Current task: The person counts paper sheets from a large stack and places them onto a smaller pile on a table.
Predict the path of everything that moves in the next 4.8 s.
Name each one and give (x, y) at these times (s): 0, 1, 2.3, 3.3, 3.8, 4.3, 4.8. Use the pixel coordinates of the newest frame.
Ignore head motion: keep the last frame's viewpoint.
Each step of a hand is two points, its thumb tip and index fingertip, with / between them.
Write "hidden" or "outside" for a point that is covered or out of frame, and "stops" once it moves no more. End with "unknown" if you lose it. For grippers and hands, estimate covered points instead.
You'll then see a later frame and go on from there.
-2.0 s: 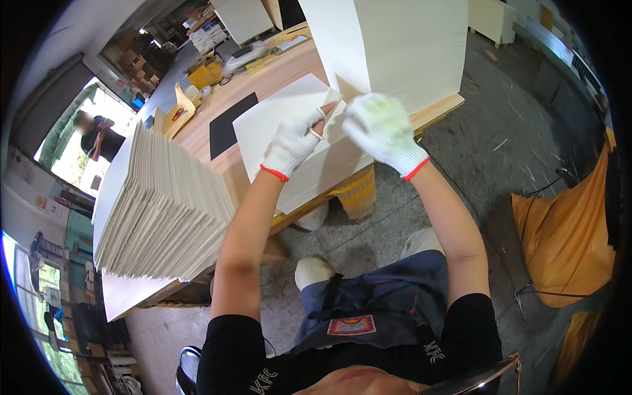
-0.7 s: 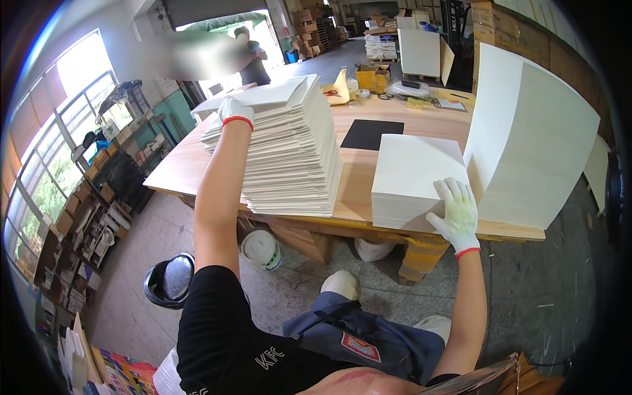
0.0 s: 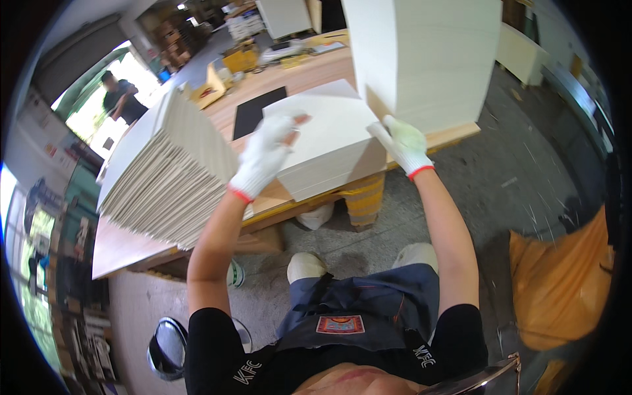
bunch of white paper sheets: (321, 123) (315, 112) (312, 119) (134, 118) (139, 133) stops
left hand: (289, 137)/(299, 118) (354, 137)/(358, 119) (345, 135)/(358, 108) (118, 129)/(112, 125) (94, 185)/(87, 178) (330, 133)/(341, 124) (345, 133)/(356, 122)
right hand: (372, 128)/(390, 132) (377, 104)/(378, 119) (356, 134)/(361, 125) (353, 138)/(356, 127) (358, 132)/(363, 123) (369, 129)/(389, 129) (371, 103)/(378, 118)

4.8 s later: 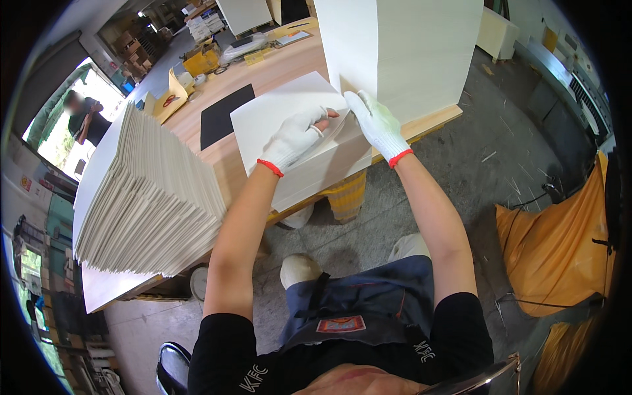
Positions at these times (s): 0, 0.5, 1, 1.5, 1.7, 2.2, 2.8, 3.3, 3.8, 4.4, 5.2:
bunch of white paper sheets: (283, 117) (287, 115) (285, 115) (287, 116) (286, 116) (285, 118) (216, 54) (76, 162) (97, 166) stops
left hand: (323, 131)/(334, 117) (333, 137)/(333, 113) (324, 123)/(334, 104) (324, 125)/(336, 111) (330, 132)/(337, 121) (329, 131)/(340, 105) (198, 67)/(195, 59) (74, 179)/(68, 178) (59, 208)/(60, 201) (98, 222)/(83, 199) (326, 130)/(332, 121)
right hand: (350, 95)/(357, 110) (356, 99)/(358, 107) (354, 98)/(359, 111) (357, 124)/(371, 124) (355, 110)/(364, 113) (333, 155)/(336, 123) (335, 160)/(325, 128) (335, 162)/(324, 129) (336, 155)/(333, 132) (332, 152)/(333, 130) (345, 97)/(353, 106)

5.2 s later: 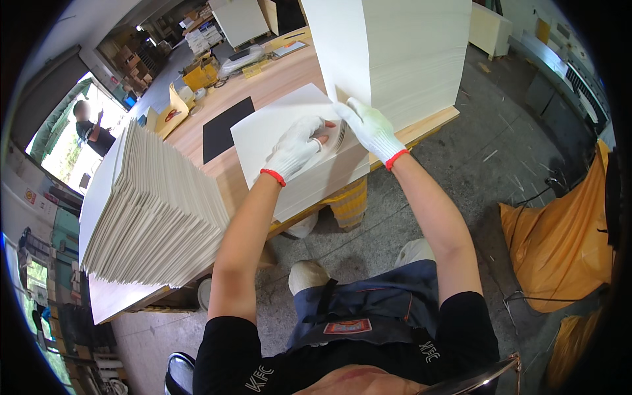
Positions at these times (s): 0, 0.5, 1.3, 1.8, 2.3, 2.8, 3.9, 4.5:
bunch of white paper sheets: (281, 126) (281, 126) (281, 127) (282, 136) (199, 94) (85, 162) (101, 182) (101, 182)
left hand: (322, 140)/(327, 130) (329, 145)/(328, 124) (327, 145)/(330, 122) (316, 146)/(318, 117) (199, 96)/(195, 90) (78, 172)/(73, 172) (270, 153)/(278, 129) (317, 143)/(329, 130)
right hand: (338, 107)/(346, 115) (350, 106)/(350, 120) (346, 110)/(352, 118) (325, 146)/(325, 136) (325, 146)/(324, 135) (326, 146)/(325, 133) (331, 142)/(334, 131) (342, 107)/(353, 119)

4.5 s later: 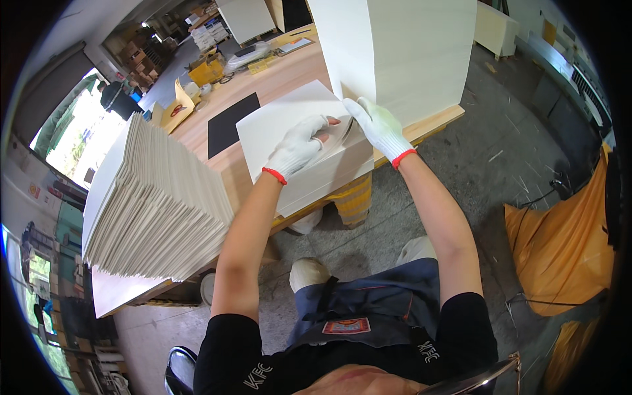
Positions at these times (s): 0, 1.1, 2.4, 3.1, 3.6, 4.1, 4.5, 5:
bunch of white paper sheets: (288, 124) (286, 125) (74, 156) (104, 175) stops
left hand: (322, 139)/(334, 126) (329, 143)/(336, 120) (70, 171)/(63, 170) (69, 224)/(67, 218) (292, 145)/(305, 128) (325, 137)/(335, 128) (337, 146)/(336, 126) (330, 132)/(332, 117)
right hand: (347, 103)/(358, 115) (355, 108)/(363, 113) (328, 169)/(321, 141) (328, 168)/(320, 141) (357, 130)/(372, 131) (346, 106)/(353, 116) (355, 107)/(359, 117) (352, 109)/(355, 120)

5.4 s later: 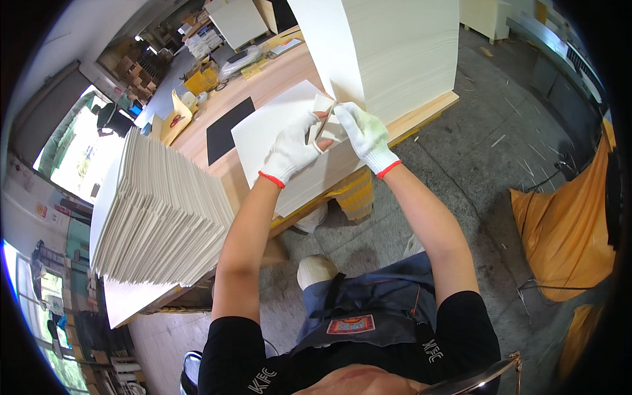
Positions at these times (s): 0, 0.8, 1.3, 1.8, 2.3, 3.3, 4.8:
bunch of white paper sheets: (279, 126) (214, 108) (75, 155) (110, 180) (107, 190) stops
left hand: (318, 137)/(322, 111) (210, 122)/(204, 112) (63, 176)/(57, 172) (106, 199)/(96, 198) (118, 205)/(94, 193) (321, 138)/(325, 122) (316, 134)/(314, 102)
right hand: (337, 111)/(336, 115) (316, 145)/(315, 133) (317, 142)/(316, 131) (319, 142)/(318, 130) (321, 141)/(322, 127) (339, 101)/(346, 113) (326, 134)/(330, 131)

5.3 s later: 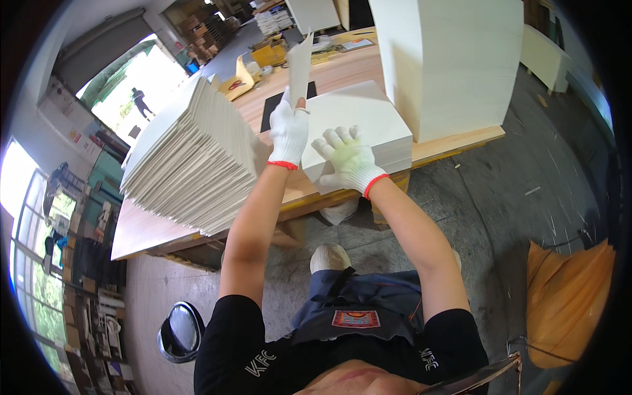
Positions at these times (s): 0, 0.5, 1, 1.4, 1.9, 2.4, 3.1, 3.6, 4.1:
bunch of white paper sheets: (298, 74) (223, 55) (142, 127) (158, 123) stops
bunch of white paper sheets: (355, 120) (355, 120) (355, 120) (355, 120) (355, 120) (340, 114) stops
left hand: (303, 101)/(298, 85) (210, 69)/(205, 57) (140, 129)/(134, 126) (114, 164)/(115, 158) (346, 135)/(356, 122) (372, 129)/(381, 122) (377, 130)/(381, 113) (375, 138)/(385, 119) (364, 130)/(371, 104)
right hand: (324, 178)/(321, 142) (330, 175)/(320, 143) (333, 174)/(322, 141) (331, 168)/(327, 141) (399, 129)/(416, 134) (395, 100)/(397, 115) (401, 105)/(402, 121) (401, 108)/(404, 121) (379, 128)/(381, 119)

